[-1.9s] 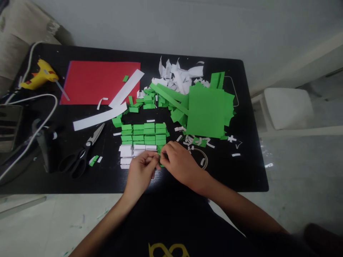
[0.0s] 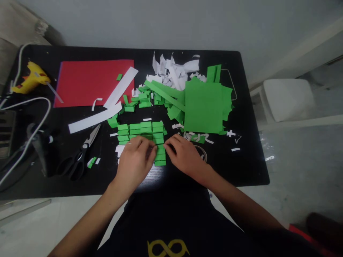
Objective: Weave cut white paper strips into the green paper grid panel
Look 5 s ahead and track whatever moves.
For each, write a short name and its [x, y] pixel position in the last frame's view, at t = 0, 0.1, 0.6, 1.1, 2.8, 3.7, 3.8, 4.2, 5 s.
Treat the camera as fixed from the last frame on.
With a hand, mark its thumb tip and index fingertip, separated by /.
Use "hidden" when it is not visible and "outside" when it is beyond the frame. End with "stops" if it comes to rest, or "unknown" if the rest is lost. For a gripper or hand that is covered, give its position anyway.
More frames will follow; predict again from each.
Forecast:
black-handled scissors: [83, 150] [83, 150] [83, 150] [83, 150] hidden [136, 161] [138, 162] [134, 160] [143, 161]
roll of double-sided tape: [197, 156] [197, 156] [197, 156] [197, 156] [188, 158] [179, 164] [180, 165] [177, 165] [174, 168]
left hand: [155, 146]/[154, 148] [156, 146]/[155, 146] [156, 151]/[157, 147] [158, 154]/[159, 149] unknown
right hand: [165, 145]/[165, 147] [166, 144]/[166, 147] [166, 145]/[164, 146] [163, 155]/[159, 148] [186, 165]/[185, 139] [177, 169]/[174, 144] [177, 167]/[172, 144] [175, 165]/[169, 145] [171, 169]/[163, 143]

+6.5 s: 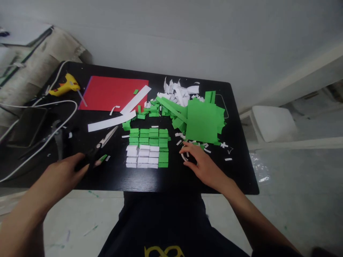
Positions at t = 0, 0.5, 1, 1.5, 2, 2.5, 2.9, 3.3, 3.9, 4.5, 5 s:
short white tape strip: hidden [174, 150] [152, 161] [139, 160] [141, 153] [148, 154] [148, 154] [149, 154] [152, 155] [156, 150] [156, 151]
left hand: [96, 163]/[87, 168] [92, 161]/[84, 163] [153, 163]/[154, 163] [138, 162]/[137, 167] [139, 159]/[140, 163] [144, 160]/[148, 161] [144, 159]/[146, 160] [145, 161]/[146, 162] [147, 163]/[146, 167] [150, 154]/[149, 155] [152, 153]/[149, 155]
right hand: [187, 161]/[180, 155] [175, 166]/[172, 147] [156, 191]/[151, 154] [161, 157]/[157, 147] [159, 148]/[155, 146] [159, 146]/[154, 147] [159, 151]/[155, 151] [159, 152]/[155, 151] [158, 156]/[156, 157] [159, 151]/[154, 149] [156, 153]/[154, 151]

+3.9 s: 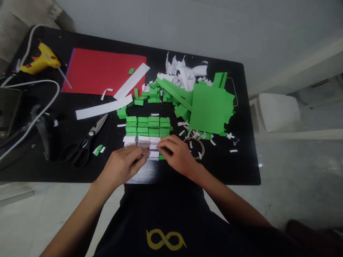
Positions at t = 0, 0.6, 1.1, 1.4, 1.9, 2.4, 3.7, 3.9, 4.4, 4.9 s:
short white tape strip: [152, 147] [156, 142] [156, 142] [154, 140] stops
left hand: [147, 156]/[145, 159] [149, 145]/[149, 146] [152, 145]/[148, 146] [153, 144]/[147, 147] [152, 143]/[154, 141] stops
right hand: [159, 147]/[156, 149] [159, 142]/[154, 140] [156, 144]/[154, 142] [156, 141]/[154, 143] [157, 142]/[156, 143] [157, 140]/[157, 142] [155, 142]/[152, 145] [156, 142]/[153, 148] [156, 142]/[154, 147] [156, 141]/[154, 145]

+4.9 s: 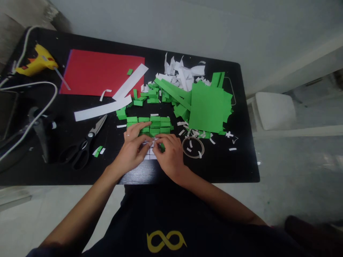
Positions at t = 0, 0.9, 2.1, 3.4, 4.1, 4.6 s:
right hand: [156, 142]/[155, 145] [156, 143]/[154, 146] [156, 142]/[154, 145] [182, 136]/[180, 139] [162, 143]/[157, 143] [162, 144]/[157, 143]

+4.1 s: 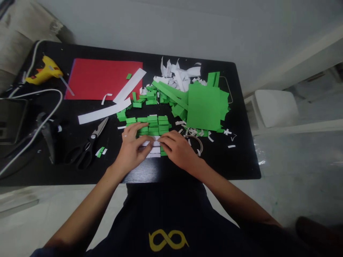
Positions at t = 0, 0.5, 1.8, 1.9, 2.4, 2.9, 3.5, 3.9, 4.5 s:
black-handled scissors: [91, 140] [91, 140] [91, 140] [90, 140] [84, 139] [129, 139] [145, 138] [148, 149] [152, 151]
roll of double-sided tape: [193, 146] [193, 146] [190, 145] [190, 145] [197, 142] [188, 146] [185, 147] [184, 151] [183, 154]
left hand: [151, 142]/[153, 142] [152, 145]/[155, 141] [92, 144]/[87, 142] [85, 153]/[73, 154] [83, 153]/[75, 153] [132, 157]/[127, 155] [140, 151]/[133, 159] [149, 166]/[135, 161] [136, 161]/[138, 159]
right hand: [161, 142]/[157, 143] [161, 144]/[157, 142] [184, 155]/[182, 138] [187, 156]/[183, 137] [192, 148]/[191, 130] [186, 145]/[183, 129] [183, 154]/[178, 130] [181, 151]/[174, 134] [179, 154]/[169, 134]

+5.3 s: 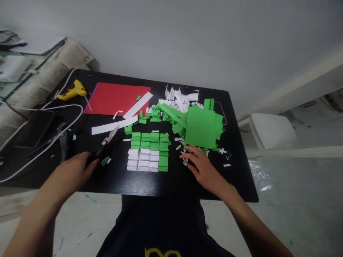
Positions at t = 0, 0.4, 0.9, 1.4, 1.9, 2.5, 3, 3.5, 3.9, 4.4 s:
short white tape strip: hidden [174, 151] [157, 159] [146, 155] [150, 151] [157, 156] stops
left hand: [96, 158]/[91, 165] [96, 155]/[91, 155] [151, 169]/[158, 164] [144, 159]/[145, 159] [147, 149]/[149, 150] [152, 155]/[155, 154] [150, 155]/[154, 154] [149, 156]/[156, 156] [145, 156]/[154, 158] [153, 157]/[154, 157]
right hand: [190, 165]/[179, 159] [179, 174]/[173, 143] [169, 170]/[154, 155] [162, 168]/[160, 152] [159, 158]/[156, 159] [158, 157]/[157, 160] [158, 157]/[158, 160] [158, 158]/[155, 160] stops

